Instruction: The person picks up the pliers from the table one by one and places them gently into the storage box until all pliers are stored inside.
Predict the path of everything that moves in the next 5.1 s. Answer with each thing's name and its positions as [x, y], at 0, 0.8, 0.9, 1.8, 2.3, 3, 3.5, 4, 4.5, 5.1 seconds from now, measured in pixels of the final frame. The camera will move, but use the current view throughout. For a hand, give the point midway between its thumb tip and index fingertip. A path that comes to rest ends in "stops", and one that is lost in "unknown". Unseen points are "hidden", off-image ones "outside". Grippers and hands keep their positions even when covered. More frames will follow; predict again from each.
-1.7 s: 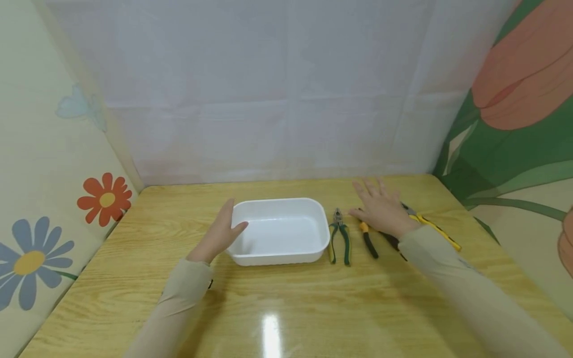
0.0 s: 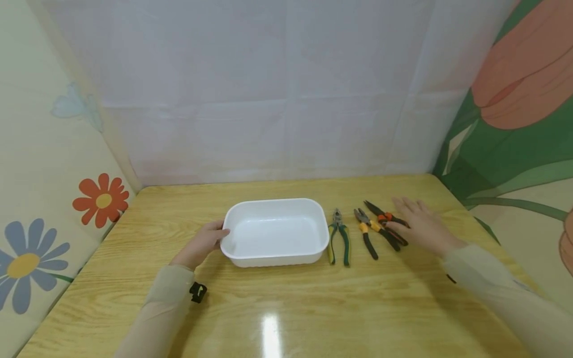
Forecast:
right hand: [396, 211] [412, 218] [414, 219] [427, 224] [429, 225] stops

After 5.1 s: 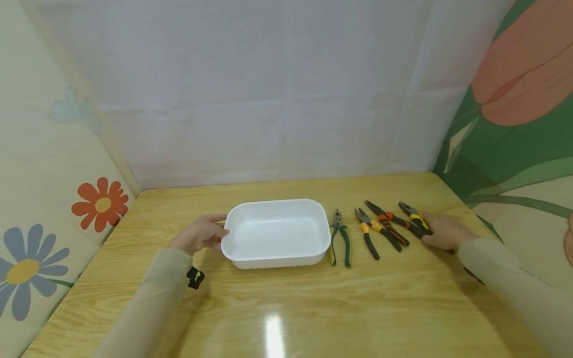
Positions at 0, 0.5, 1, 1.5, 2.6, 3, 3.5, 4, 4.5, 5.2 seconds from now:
yellow and black combination pliers: [419, 222] [425, 221] [428, 215] [420, 210] [406, 207] [402, 208] [393, 207] [382, 207] [370, 210] [352, 216]
right hand: [433, 228] [439, 229] [437, 219] [427, 216] [415, 214] [412, 213] [404, 214] [393, 215] [380, 216] [361, 221]

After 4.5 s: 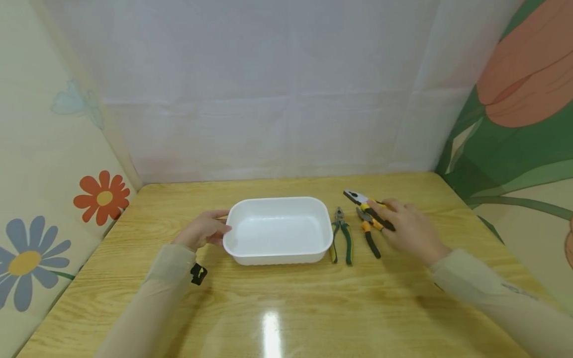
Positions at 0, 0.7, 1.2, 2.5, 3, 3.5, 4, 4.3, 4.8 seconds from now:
yellow and black combination pliers: [372, 209] [354, 214] [340, 217] [296, 227] [286, 232] [280, 235] [272, 235] stops
right hand: [382, 215] [364, 219] [347, 222] [302, 230] [292, 236] [285, 238] [276, 241] stops

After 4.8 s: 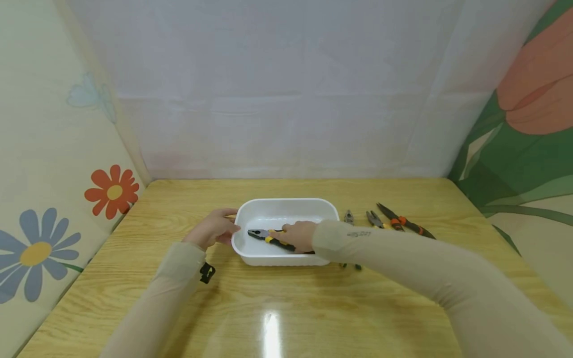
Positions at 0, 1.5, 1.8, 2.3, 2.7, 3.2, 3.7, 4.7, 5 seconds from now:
right hand: [284, 246] [314, 235] [323, 237] [340, 235] [347, 234] [356, 234] [369, 233] [392, 228] [397, 228]

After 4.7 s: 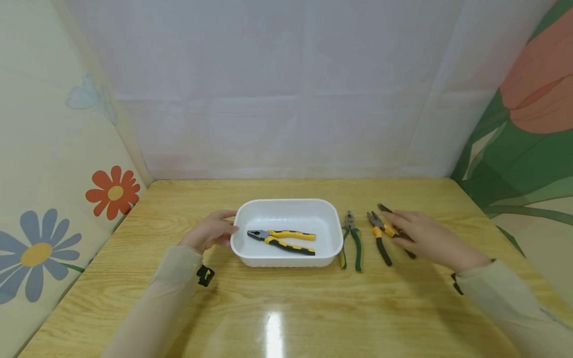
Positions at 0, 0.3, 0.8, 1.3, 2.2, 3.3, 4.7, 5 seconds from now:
red and black needle-nose pliers: [388, 212] [388, 212] [388, 212] [388, 212] [403, 225] [402, 229] [406, 225] [403, 220]
right hand: [393, 229] [398, 229] [407, 231] [409, 229] [410, 231] [407, 231] [411, 227] [406, 222]

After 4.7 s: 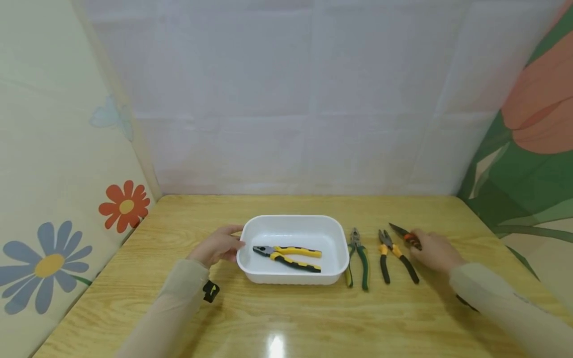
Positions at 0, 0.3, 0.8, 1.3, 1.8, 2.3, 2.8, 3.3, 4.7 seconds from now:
red and black needle-nose pliers: [411, 238] [406, 232] [400, 229] [400, 226] [395, 228] [378, 226] [357, 225] [339, 223] [302, 225]
right hand: [418, 244] [413, 238] [406, 235] [397, 236] [391, 239] [375, 239] [355, 239] [337, 237] [300, 239]

